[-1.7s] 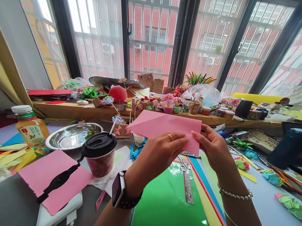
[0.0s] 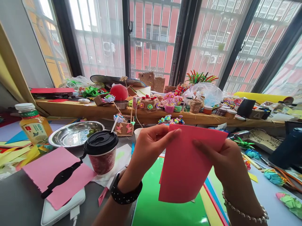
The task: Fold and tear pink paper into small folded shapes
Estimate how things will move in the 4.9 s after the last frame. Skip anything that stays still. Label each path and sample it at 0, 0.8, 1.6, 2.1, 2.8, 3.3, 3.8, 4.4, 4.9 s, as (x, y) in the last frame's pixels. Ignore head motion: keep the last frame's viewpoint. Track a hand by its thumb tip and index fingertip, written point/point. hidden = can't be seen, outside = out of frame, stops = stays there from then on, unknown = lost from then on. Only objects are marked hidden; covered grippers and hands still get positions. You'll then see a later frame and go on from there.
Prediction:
pink paper sheet: (188, 162) (195, 173) (192, 139) (188, 122) (169, 158) (163, 155) (155, 154) (159, 160) (165, 163)
left hand: (180, 132)/(182, 136) (181, 143)/(180, 145) (177, 137)/(177, 142) (174, 134)/(174, 137) (185, 153)/(187, 149) (179, 148)/(179, 149) (168, 141)/(169, 144) (177, 150)/(175, 153) (170, 153)/(172, 157)
right hand: (192, 141)/(194, 143) (192, 142)/(190, 145) (199, 133)/(198, 133) (199, 132)/(199, 131) (186, 151)/(185, 156) (190, 151)/(183, 153) (201, 142)/(197, 143) (183, 152)/(178, 155) (191, 153)/(183, 156)

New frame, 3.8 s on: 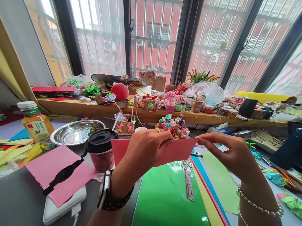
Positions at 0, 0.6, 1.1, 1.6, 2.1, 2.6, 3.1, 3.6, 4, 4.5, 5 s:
pink paper sheet: (156, 153) (160, 159) (166, 162) (174, 158) (183, 155) (177, 160) (179, 160) (155, 154) (173, 164) (189, 150) (167, 155)
left hand: (169, 139)/(170, 142) (178, 149)/(177, 152) (171, 151)/(173, 156) (161, 148)/(164, 151) (139, 139)/(140, 141) (171, 147)/(173, 144) (171, 154)/(172, 160) (155, 139)/(157, 144) (163, 148)/(166, 154) (143, 131)/(146, 128) (162, 146)/(163, 153)
right hand: (202, 141)/(199, 142) (185, 151)/(179, 154) (193, 152)/(184, 155) (208, 150)/(199, 152) (219, 143)/(212, 145) (209, 147)/(201, 150) (185, 153)/(179, 157) (205, 136)/(201, 136) (184, 150)/(179, 155) (200, 145)/(194, 147) (195, 145)/(189, 147)

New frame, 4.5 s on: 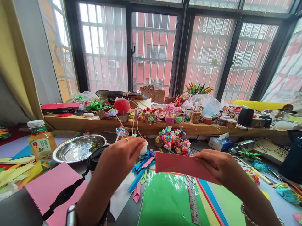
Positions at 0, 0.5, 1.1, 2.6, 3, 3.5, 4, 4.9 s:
pink paper sheet: (189, 166) (167, 171) (174, 175) (155, 159) (170, 151) (176, 150) (174, 145) (174, 133)
left hand: (144, 148)/(146, 145) (162, 162)/(164, 169) (167, 170)/(168, 178) (148, 146)/(152, 147) (159, 138)/(159, 139) (173, 149)/(161, 127) (164, 144)/(163, 142) (167, 143)/(163, 138)
right hand: (199, 159)/(193, 162) (195, 160)/(189, 162) (177, 167)/(176, 172) (199, 151)/(196, 153) (184, 154)/(181, 161) (183, 154)/(181, 160) (189, 148)/(187, 157) (178, 156)/(184, 169)

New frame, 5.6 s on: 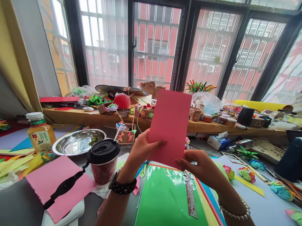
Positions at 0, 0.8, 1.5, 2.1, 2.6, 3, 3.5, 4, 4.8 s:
pink paper sheet: (169, 129) (172, 131) (177, 138) (173, 145) (173, 145) (174, 146) (174, 145) (176, 150) (178, 146)
left hand: (168, 140)/(164, 133) (168, 139)/(164, 134) (168, 141)/(165, 135) (163, 137)/(158, 128) (164, 138)/(156, 126) unknown
right hand: (175, 159)/(180, 170) (179, 150)/(175, 152) (186, 145)/(183, 149) (183, 148)/(179, 153) (186, 144)/(185, 149) (181, 148)/(183, 152) (180, 152)/(177, 153) (178, 153)/(181, 160) (201, 140)/(199, 145)

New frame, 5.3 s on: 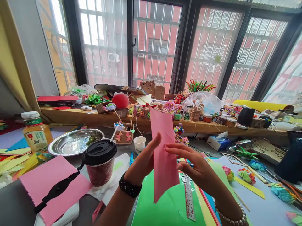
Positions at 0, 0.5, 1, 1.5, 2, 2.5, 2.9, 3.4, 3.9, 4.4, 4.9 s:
pink paper sheet: (164, 153) (174, 154) (173, 167) (153, 151) (171, 171) (174, 164) (169, 169) (150, 153) (168, 165) (170, 166) (150, 150)
left hand: (161, 133)/(179, 143) (172, 140)/(175, 138) (169, 157)/(170, 160) (141, 144)/(144, 146) (161, 155)/(163, 159) (139, 142)/(142, 143) (162, 157)/(163, 161) (145, 146)/(147, 151) (154, 152)/(156, 154) (164, 156)/(164, 158) (138, 142)/(142, 145)
right hand: (176, 164)/(165, 151) (190, 141)/(187, 141) (177, 157)/(171, 160) (197, 146)/(192, 146) (173, 158)/(168, 161) (179, 156)/(174, 159) (174, 159)/(169, 162) (200, 142)/(198, 142) (174, 155)/(170, 158) (174, 156)/(169, 158) (197, 142)/(195, 142)

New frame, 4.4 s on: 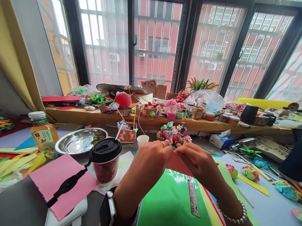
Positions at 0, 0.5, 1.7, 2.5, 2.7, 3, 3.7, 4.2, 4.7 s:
pink paper sheet: (176, 163) (155, 148) (176, 155) (179, 145) (177, 157) (183, 165) (180, 154) (182, 153) (202, 163)
left hand: (169, 154)/(169, 156) (144, 140)/(148, 143) (169, 144)/(171, 146) (191, 150)/(163, 120) (190, 146)/(161, 120) (193, 149)/(168, 121) (186, 145)/(171, 120) (176, 136)/(169, 126) (191, 156)/(195, 133)
right hand: (179, 154)/(174, 156) (201, 140)/(199, 140) (197, 143)/(203, 131) (188, 147)/(187, 152) (183, 153)/(182, 159) (182, 157)/(187, 165) (190, 151)/(190, 157) (201, 137)/(216, 123) (208, 144)/(206, 141)

